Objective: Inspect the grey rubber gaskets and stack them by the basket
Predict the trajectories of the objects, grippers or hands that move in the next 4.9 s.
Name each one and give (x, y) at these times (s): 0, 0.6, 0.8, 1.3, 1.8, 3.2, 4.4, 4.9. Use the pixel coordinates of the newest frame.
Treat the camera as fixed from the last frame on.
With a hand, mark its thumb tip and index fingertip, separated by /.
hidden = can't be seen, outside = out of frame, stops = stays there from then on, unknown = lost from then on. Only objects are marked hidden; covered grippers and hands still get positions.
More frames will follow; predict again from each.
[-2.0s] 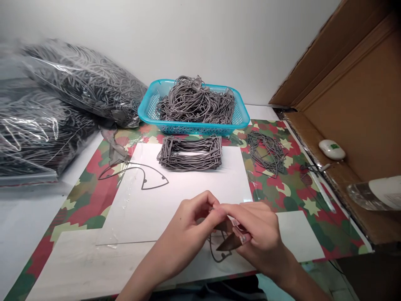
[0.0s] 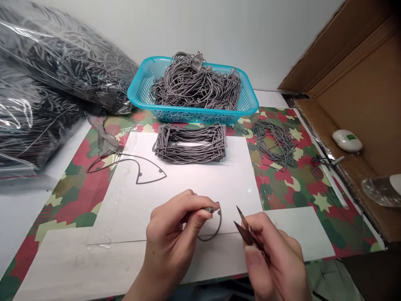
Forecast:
thread snips with dark blades: (252, 239) (246, 242) (244, 247) (244, 248) stops
left hand: (212, 208)/(217, 212) (210, 217)/(219, 218) (209, 223)/(221, 230) (208, 228)/(217, 241) (206, 230)/(216, 241) (209, 228)/(217, 243) (210, 229)/(218, 248) (211, 230)/(217, 249)
right hand: (241, 237)/(242, 250) (239, 238)/(234, 254) (238, 243)/(241, 265) (236, 246)/(244, 272) (237, 244)/(244, 269) (237, 241)/(242, 263) (239, 245)/(239, 260) (241, 245)/(248, 270)

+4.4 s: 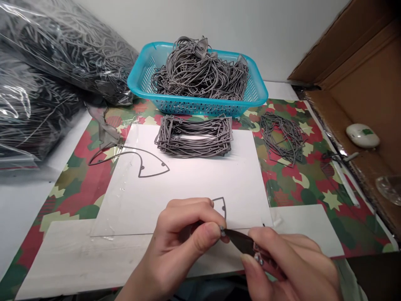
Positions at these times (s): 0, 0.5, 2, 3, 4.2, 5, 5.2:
thread snips with dark blades: (254, 249) (254, 249) (278, 237) (277, 232) (260, 219) (251, 231) (252, 230)
left hand: (216, 226)/(224, 246) (217, 227)/(223, 247) (221, 224)/(226, 249) (229, 222)/(241, 228) (221, 211)/(233, 210) (213, 198)/(212, 210) (212, 201)/(211, 213)
right hand: (247, 243)/(247, 259) (249, 244)/(256, 270) (268, 239)/(264, 260) (231, 227)/(230, 240) (222, 213)/(214, 229) (243, 238)/(225, 225) (240, 233)/(232, 222)

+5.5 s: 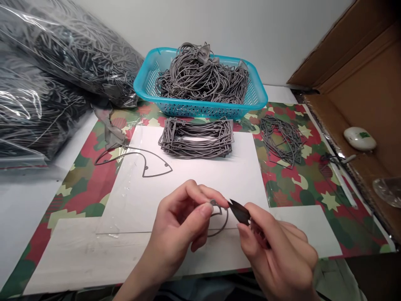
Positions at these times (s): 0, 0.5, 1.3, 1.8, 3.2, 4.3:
grey rubber gasket: (217, 216) (218, 213) (215, 188) (242, 126) (223, 140) (221, 145)
thread snips with dark blades: (249, 221) (247, 219) hidden (295, 100) (259, 156) (249, 164)
left hand: (211, 201)/(204, 215) (214, 208)/(210, 219) (262, 143)/(247, 160) (235, 123)/(248, 114) (213, 141)/(224, 138) (224, 145)/(228, 146)

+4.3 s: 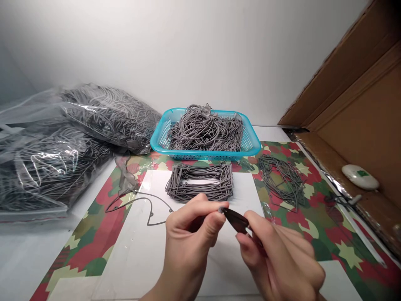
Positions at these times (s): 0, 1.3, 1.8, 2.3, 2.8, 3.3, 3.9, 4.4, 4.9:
grey rubber gasket: (221, 212) (218, 212) (219, 210) (220, 210) (220, 209) (219, 207) (229, 210) (235, 216) (234, 212)
thread snips with dark blades: (246, 228) (244, 226) (245, 224) (245, 224) (245, 223) (244, 222) (274, 222) (274, 233) (264, 219)
left hand: (222, 213)/(226, 210) (222, 209)/(225, 202) (221, 207)/(225, 202) (222, 209)/(224, 202) (221, 208)/(225, 201) (220, 208)/(224, 205) (228, 210)/(237, 217) (233, 214)/(242, 217) (226, 213)/(237, 215)
right hand: (245, 235)/(239, 219) (240, 225)/(242, 217) (240, 223)/(242, 216) (240, 224)/(241, 215) (240, 223)/(241, 215) (243, 222)/(242, 214) (241, 222)/(246, 221) (248, 223)/(240, 222) (242, 215)/(238, 222)

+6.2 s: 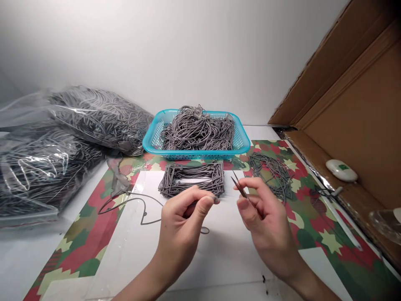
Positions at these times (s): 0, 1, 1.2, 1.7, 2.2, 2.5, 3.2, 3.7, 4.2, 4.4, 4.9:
grey rubber gasket: (209, 213) (208, 207) (208, 207) (208, 207) (210, 207) (211, 215) (209, 223) (210, 223) (205, 221) (201, 214) (204, 244)
thread snips with dark blades: (243, 191) (233, 208) (233, 208) (231, 208) (242, 196) (244, 197) (240, 204) (243, 205) (236, 209) (237, 203) (272, 263)
left hand: (211, 194)/(218, 209) (204, 191)/(212, 206) (204, 192)/(211, 206) (204, 191)/(211, 205) (217, 192)/(220, 202) (222, 195)/(224, 205) (218, 198)/(215, 215) (215, 203)/(215, 221) (203, 192)/(203, 210) (190, 177)/(190, 191) (172, 276)/(187, 263)
right hand: (232, 200)/(231, 197) (230, 209)/(225, 199) (229, 209)/(224, 198) (228, 208)/(225, 198) (224, 200)/(227, 201) (222, 198)/(222, 204) (218, 207)/(222, 216) (221, 206)/(224, 217) (216, 212)/(219, 220) (217, 203)/(224, 208) (255, 265)/(250, 257)

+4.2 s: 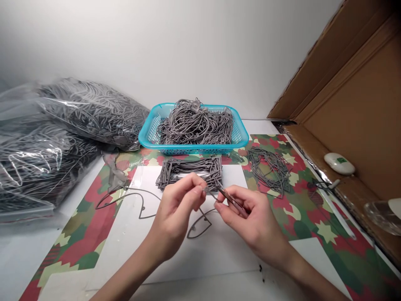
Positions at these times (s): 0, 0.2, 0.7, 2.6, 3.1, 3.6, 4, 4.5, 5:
grey rubber gasket: (203, 214) (198, 208) (202, 236) stops
thread snips with dark blades: (232, 201) (234, 196) (268, 253) hidden hidden (249, 230) (245, 226) (249, 224) (241, 222)
left hand: (199, 185)/(199, 203) (187, 170)/(187, 184) (170, 267)/(185, 255) unknown
right hand: (213, 205)/(215, 213) (214, 196)/(221, 202) (251, 255)/(246, 248) unknown

